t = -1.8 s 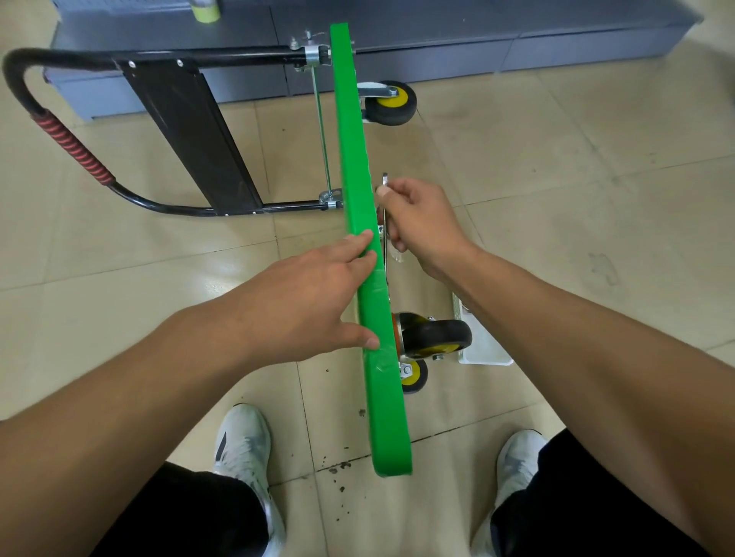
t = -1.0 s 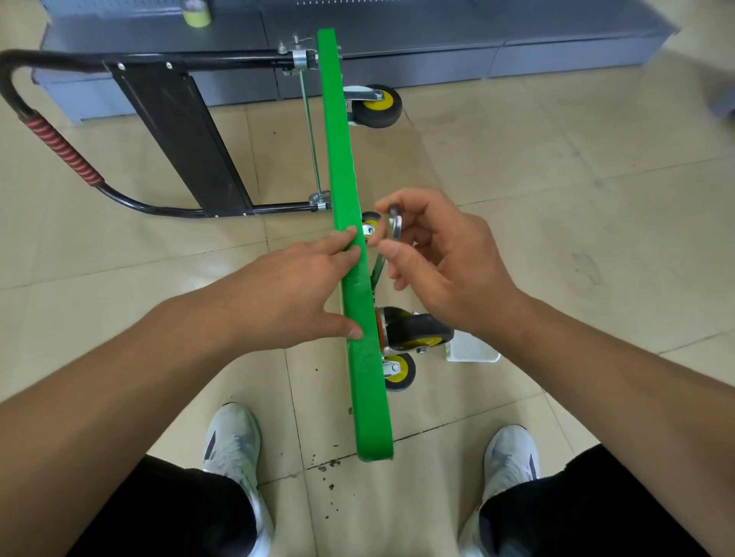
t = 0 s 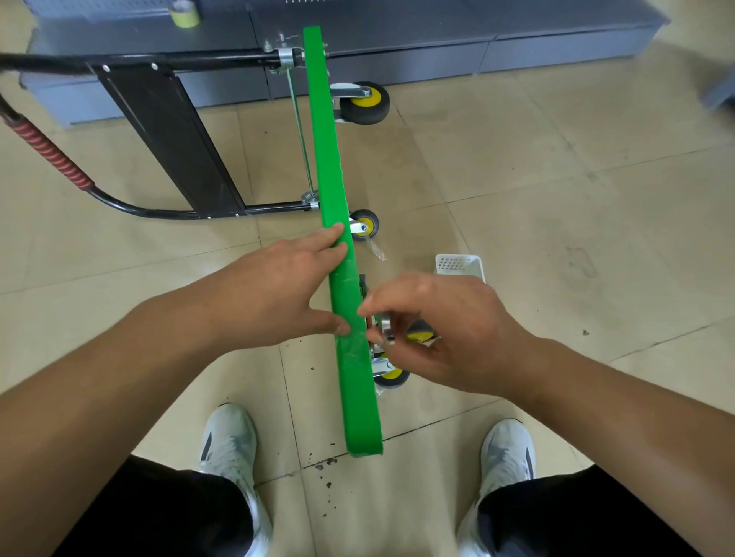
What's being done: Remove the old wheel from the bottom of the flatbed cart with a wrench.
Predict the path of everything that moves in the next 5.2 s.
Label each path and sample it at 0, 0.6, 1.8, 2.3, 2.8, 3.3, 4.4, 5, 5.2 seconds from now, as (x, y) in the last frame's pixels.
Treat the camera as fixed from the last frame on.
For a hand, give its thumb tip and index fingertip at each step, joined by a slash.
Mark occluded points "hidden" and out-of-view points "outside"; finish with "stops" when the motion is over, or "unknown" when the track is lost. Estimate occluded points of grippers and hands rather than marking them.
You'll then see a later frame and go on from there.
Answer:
silver wrench: (380, 318) (376, 346) (379, 278) (380, 236) (366, 221) (389, 239) (382, 326) (374, 318) (370, 251)
left hand: (353, 328)/(353, 240) (355, 330)/(353, 239) (356, 330)/(362, 253) (356, 327)/(353, 238) (355, 328)/(354, 238) (355, 328)/(353, 238) (355, 328)/(353, 241) (351, 328)/(353, 244) (354, 329)/(361, 251)
right hand: (383, 320)/(374, 300) (381, 377)/(373, 370) (375, 279)/(360, 251) (380, 218)/(378, 177) (366, 198)/(360, 175) (396, 217)/(382, 169) (396, 349)/(385, 346) (369, 314)/(356, 304) (360, 258)/(345, 207)

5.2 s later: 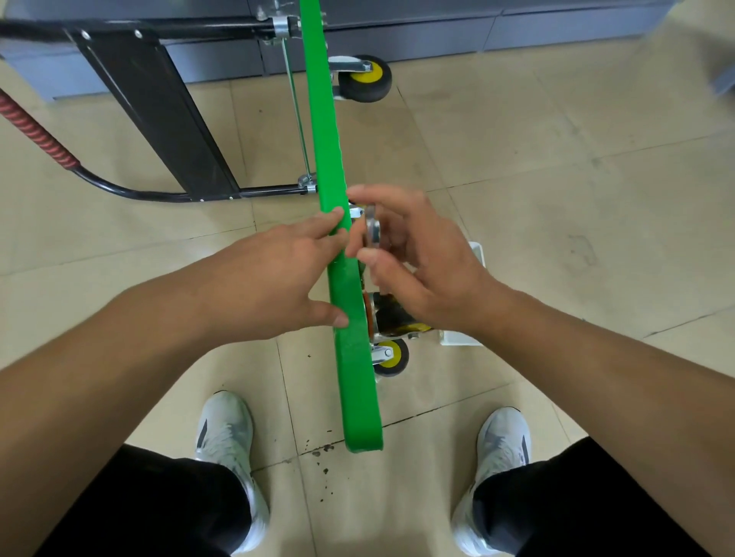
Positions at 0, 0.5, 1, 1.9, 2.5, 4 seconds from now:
silver wrench: (371, 238) (368, 207) (358, 218) (361, 253) (377, 249) (384, 255)
left hand: (353, 320)/(361, 238) (354, 318)/(352, 225) (354, 320)/(352, 224) (354, 319)/(354, 223) (354, 319)/(354, 225) (354, 319)/(350, 231)
right hand: (360, 245)/(344, 189) (369, 165)/(362, 139) (352, 185)/(348, 180) (353, 241)/(348, 243) (383, 215)/(377, 212) (388, 244)/(383, 234)

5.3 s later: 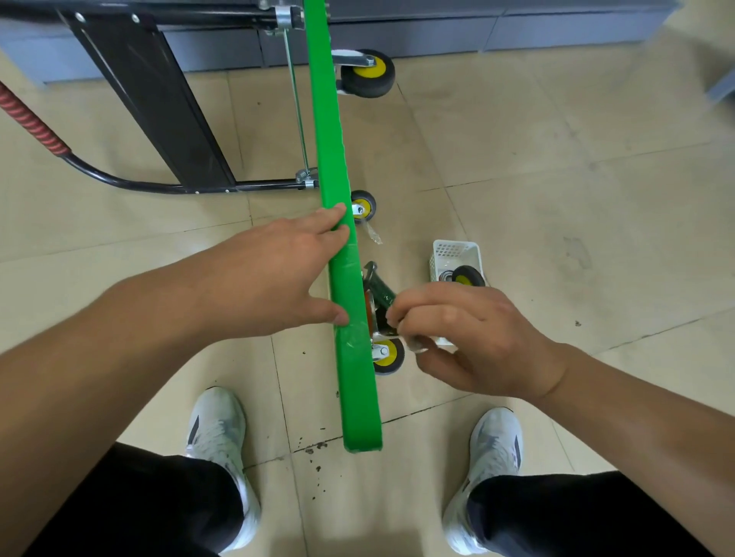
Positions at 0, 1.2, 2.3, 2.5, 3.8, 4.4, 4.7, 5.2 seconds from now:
silver wrench: (387, 299) (407, 243) (385, 221) (369, 224) (364, 208) (356, 229) (355, 233) (355, 227)
left hand: (353, 316)/(352, 222) (365, 314)/(354, 225) (372, 313)/(355, 246) (371, 314)/(356, 258) (368, 312)/(353, 228) stops
right hand: (405, 323)/(400, 315) (417, 223)/(422, 194) (390, 197)/(381, 166) (368, 198)/(357, 168) (360, 165)/(354, 160) (351, 199)/(341, 195) (349, 205)/(340, 205) (352, 194)/(338, 202)

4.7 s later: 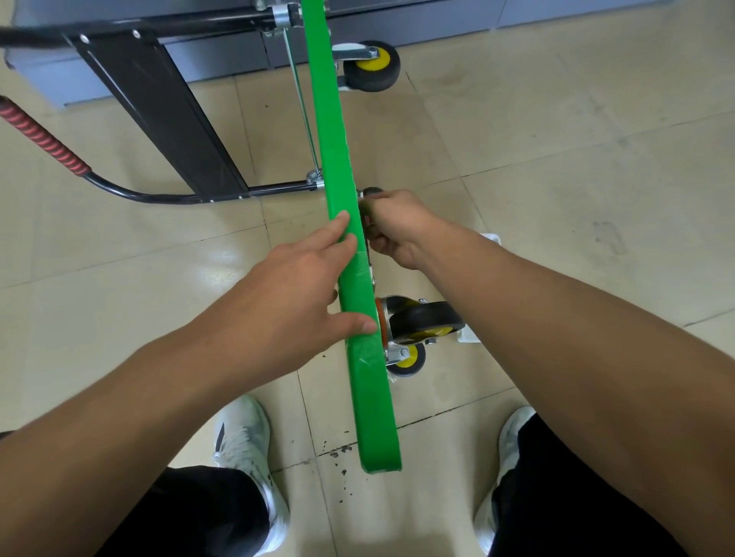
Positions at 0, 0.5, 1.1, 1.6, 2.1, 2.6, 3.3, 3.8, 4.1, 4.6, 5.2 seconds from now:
silver wrench: (366, 235) (366, 229) (375, 206) (389, 302) (418, 183) (390, 243) (374, 253) (374, 264) (376, 267) (376, 261) (376, 254)
left hand: (380, 325)/(367, 238) (379, 326)/(366, 236) (376, 326)/(361, 232) (376, 325)/(361, 276) (379, 325)/(361, 234) stops
right hand: (358, 207)/(349, 207) (361, 196)/(347, 205) (375, 153)/(371, 136) (389, 304)/(373, 270) (447, 121)/(443, 109) (397, 211)/(395, 209) (367, 239)/(362, 240) (367, 249)/(356, 257) (364, 247)/(355, 259) (364, 248)/(357, 258) (363, 226)/(358, 242)

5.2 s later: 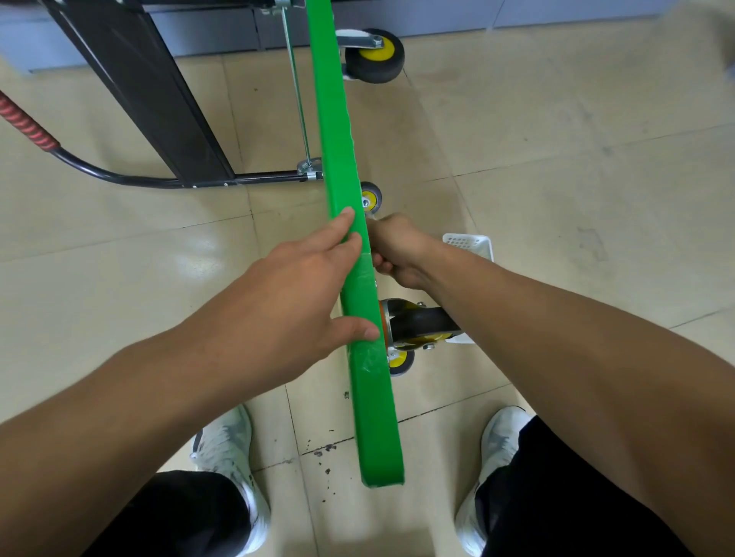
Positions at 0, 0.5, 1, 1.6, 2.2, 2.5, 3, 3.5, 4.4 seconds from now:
silver wrench: (373, 253) (377, 194) (395, 329) (409, 228) (374, 256) (373, 259) (367, 238) (376, 217) (432, 200)
left hand: (382, 331)/(368, 233) (383, 331)/(367, 234) (380, 332)/(360, 270) (383, 331)/(369, 238) (381, 333)/(369, 236) (382, 333)/(368, 233) (381, 332)/(367, 235) (384, 332)/(373, 239) (380, 332)/(367, 235)
right hand: (361, 224)/(355, 240) (384, 137)/(378, 116) (390, 309)/(375, 293) (435, 194)/(425, 196) (378, 244)/(376, 247) (375, 243)/(367, 249) (370, 204)/(358, 216) (376, 166)/(369, 137) (454, 142)/(447, 110)

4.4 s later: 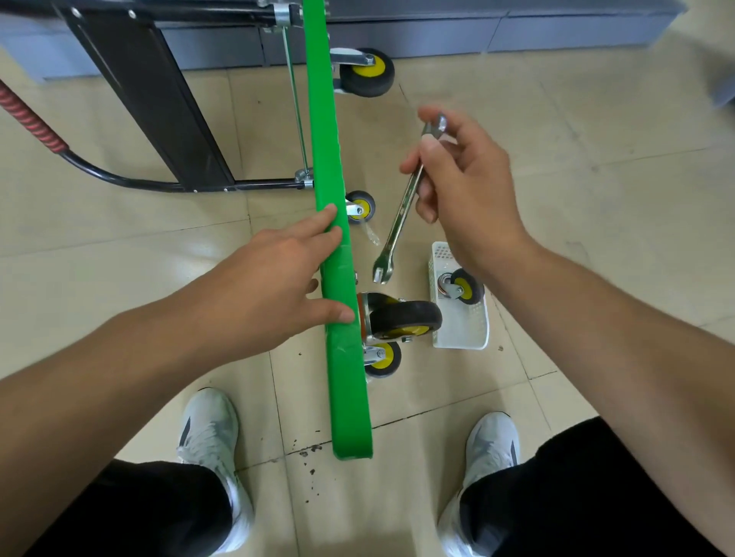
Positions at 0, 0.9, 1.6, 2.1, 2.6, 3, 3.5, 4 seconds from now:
silver wrench: (408, 200) (363, 254) (357, 263) (354, 244) (362, 201) (370, 273) (397, 247) (376, 231)
left hand: (355, 317)/(347, 230) (357, 319)/(349, 229) (354, 317)/(351, 228) (354, 317)/(349, 232) (355, 319)/(349, 228) (357, 319)/(353, 258) (358, 317)/(348, 241) (355, 315)/(348, 223)
right hand: (426, 147)/(421, 119) (363, 232)/(363, 238) (345, 250)/(344, 260) (357, 212)/(348, 221) (370, 144)/(364, 127) (362, 276)/(351, 238) (400, 245)/(394, 212) (383, 201)/(379, 205)

